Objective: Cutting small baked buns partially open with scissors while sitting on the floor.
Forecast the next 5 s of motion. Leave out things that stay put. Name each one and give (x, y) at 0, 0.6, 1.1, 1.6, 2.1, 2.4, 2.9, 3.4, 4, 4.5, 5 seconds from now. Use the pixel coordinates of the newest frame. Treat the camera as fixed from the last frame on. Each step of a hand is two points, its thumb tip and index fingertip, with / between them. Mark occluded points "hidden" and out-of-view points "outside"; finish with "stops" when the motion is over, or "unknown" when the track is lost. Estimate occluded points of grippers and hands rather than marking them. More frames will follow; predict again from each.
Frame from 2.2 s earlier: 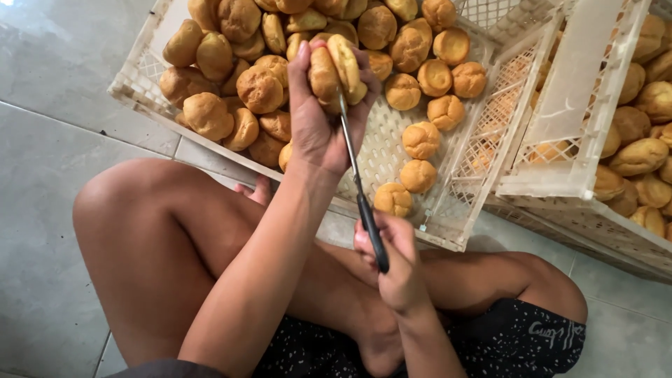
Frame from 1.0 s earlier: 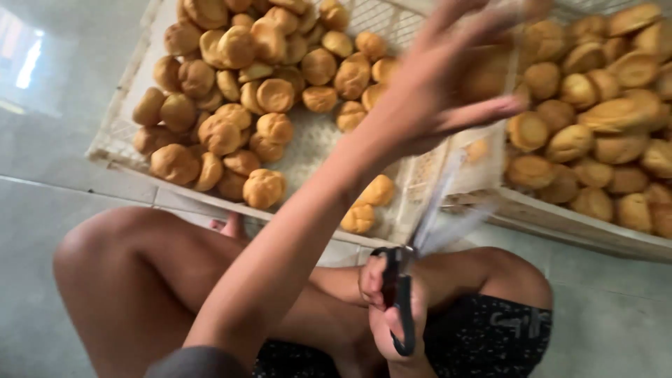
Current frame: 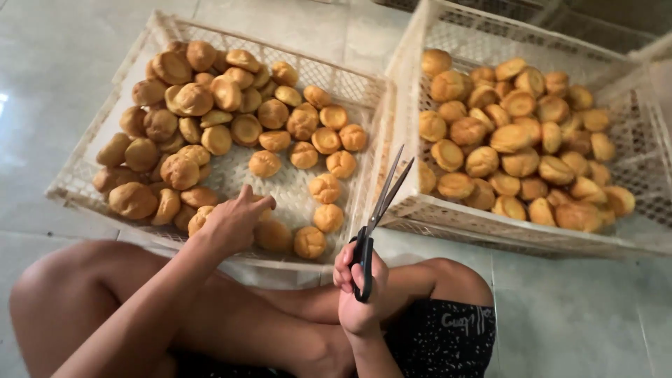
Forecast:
black-handled scissors: (369, 229) (356, 223) (345, 226) (362, 225) (343, 223) (355, 220) (364, 211) (307, 234) (279, 241) (268, 241) (257, 209)
pair of golden buns: hidden hidden (264, 195) (335, 212) (323, 213) (323, 225) (317, 216) (248, 146) (232, 149) (210, 145) (228, 149)
left hand: (244, 229)/(271, 207) (259, 249)/(256, 215) (252, 213)/(279, 188) (332, 210)/(330, 195) (339, 217)/(332, 195) (324, 205)/(345, 198) (327, 221)/(332, 192) (228, 132)/(231, 115) (204, 133)/(224, 120) (179, 134)/(199, 119) (202, 137)/(225, 120)
right hand: (356, 266)/(347, 259) (343, 259)/(335, 256) (325, 262)/(327, 252) (315, 237)/(338, 230) (318, 240)/(341, 248) (317, 240)/(334, 248) (329, 214)/(338, 229) (311, 283)/(298, 263) (294, 278)/(284, 281) (282, 277)/(279, 276) (255, 242)/(265, 251)

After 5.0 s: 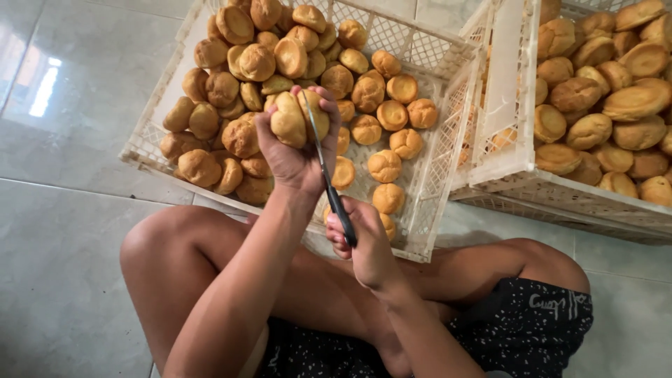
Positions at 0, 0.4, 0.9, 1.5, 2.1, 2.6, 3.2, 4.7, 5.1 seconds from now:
black-handled scissors: (328, 181) (328, 180) (314, 215) (313, 202) (310, 185) (327, 175) (320, 179) (526, 227) (529, 213)
pair of golden buns: (298, 118) (300, 118) (267, 97) (271, 96) (294, 106) (324, 124) (316, 123) hidden hidden
pair of golden buns: (386, 182) (386, 182) (386, 182) (386, 182) (386, 182) (386, 182) (386, 182) hidden (375, 194)
left hand: (274, 105)/(295, 87) (275, 104)/(297, 90) (236, 85)/(263, 71) (238, 79)/(273, 62) (267, 86)/(285, 90) (298, 107)/(321, 104) (294, 104)/(311, 103) (379, 213)/(393, 181) (364, 213)/(377, 179)
right hand: (326, 215)/(336, 223) (320, 211)/(330, 229) (324, 259)/(326, 262) (323, 237)/(326, 244) (305, 221)/(314, 235) (314, 215)/(320, 224) (310, 226)/(313, 233) (487, 259)/(491, 242) (498, 247)/(486, 238)

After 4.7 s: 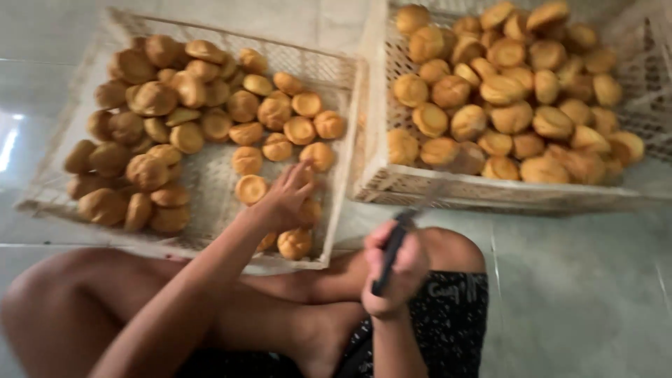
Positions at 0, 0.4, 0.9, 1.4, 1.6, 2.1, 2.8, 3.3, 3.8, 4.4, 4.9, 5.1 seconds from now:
black-handled scissors: (407, 217) (405, 204) (347, 203) (267, 219) (265, 224) (266, 230) (262, 221) (268, 214) (262, 231) (252, 232) (239, 215) (244, 213)
pair of golden buns: hidden (302, 201) (271, 184) (231, 173) (224, 172) (203, 164) (213, 169) (229, 177) (193, 161) (193, 161) (209, 167) (223, 173)
left hand: (309, 220)/(319, 187) (297, 221)/(308, 186) (264, 172)/(266, 159) (213, 153)/(228, 138) (206, 147)/(222, 136) (183, 144)/(196, 136) (197, 146)/(207, 141) (219, 154)/(229, 149) (173, 139)/(187, 131) (177, 139)/(185, 130) (200, 146)/(209, 136) (215, 150)/(227, 141)
right hand: (374, 253)/(379, 235) (376, 239)/(372, 232) (329, 233)/(329, 243) (271, 255)/(279, 263) (269, 265)/(278, 271) (280, 266)/(291, 271) (276, 256)/(285, 265) (274, 247)/(284, 256) (276, 266)/(285, 277) (263, 266)/(276, 276) (246, 251)/(259, 257) (247, 244)/(259, 252)

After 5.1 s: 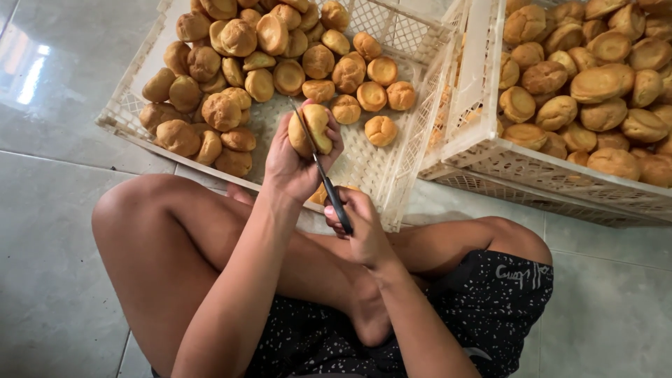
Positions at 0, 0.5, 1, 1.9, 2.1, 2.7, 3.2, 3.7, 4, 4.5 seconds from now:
black-handled scissors: (322, 173) (323, 195) (325, 207) (334, 201) (326, 234) (358, 195) (360, 197) (346, 204) (379, 182) (391, 192)
pair of golden buns: (311, 130) (290, 118) (291, 129) (233, 96) (309, 0) hidden hidden hidden hidden hidden
pair of golden buns: (335, 198) (335, 198) (335, 198) (335, 198) (335, 198) (335, 198) (335, 198) (335, 198) (346, 199) (363, 200)
golden bun with dimpled base: (318, 147) (318, 147) (318, 147) (318, 147) (318, 147) (263, 178) (276, 183) stops
round golden bun: (322, 116) (322, 116) (322, 116) (322, 116) (310, 116) (290, 117) hidden hidden hidden hidden
left hand: (298, 107)/(310, 100) (270, 90)/(281, 78) (274, 111)/(309, 95) (205, 81)/(219, 78) (319, 2)/outside (317, 159)/(305, 129) (300, 111)/(286, 80) (310, 121)/(310, 118) (342, 215)/(331, 215) (351, 169)/(360, 177)
right hand: (323, 204)/(331, 214) (331, 231)/(337, 245) (343, 241)/(339, 256) (350, 243)/(350, 246) (358, 280)/(342, 273) (370, 241)/(362, 239) (362, 247)/(357, 237) (343, 247)/(345, 244) (363, 216)/(366, 224) (350, 205)/(367, 189)

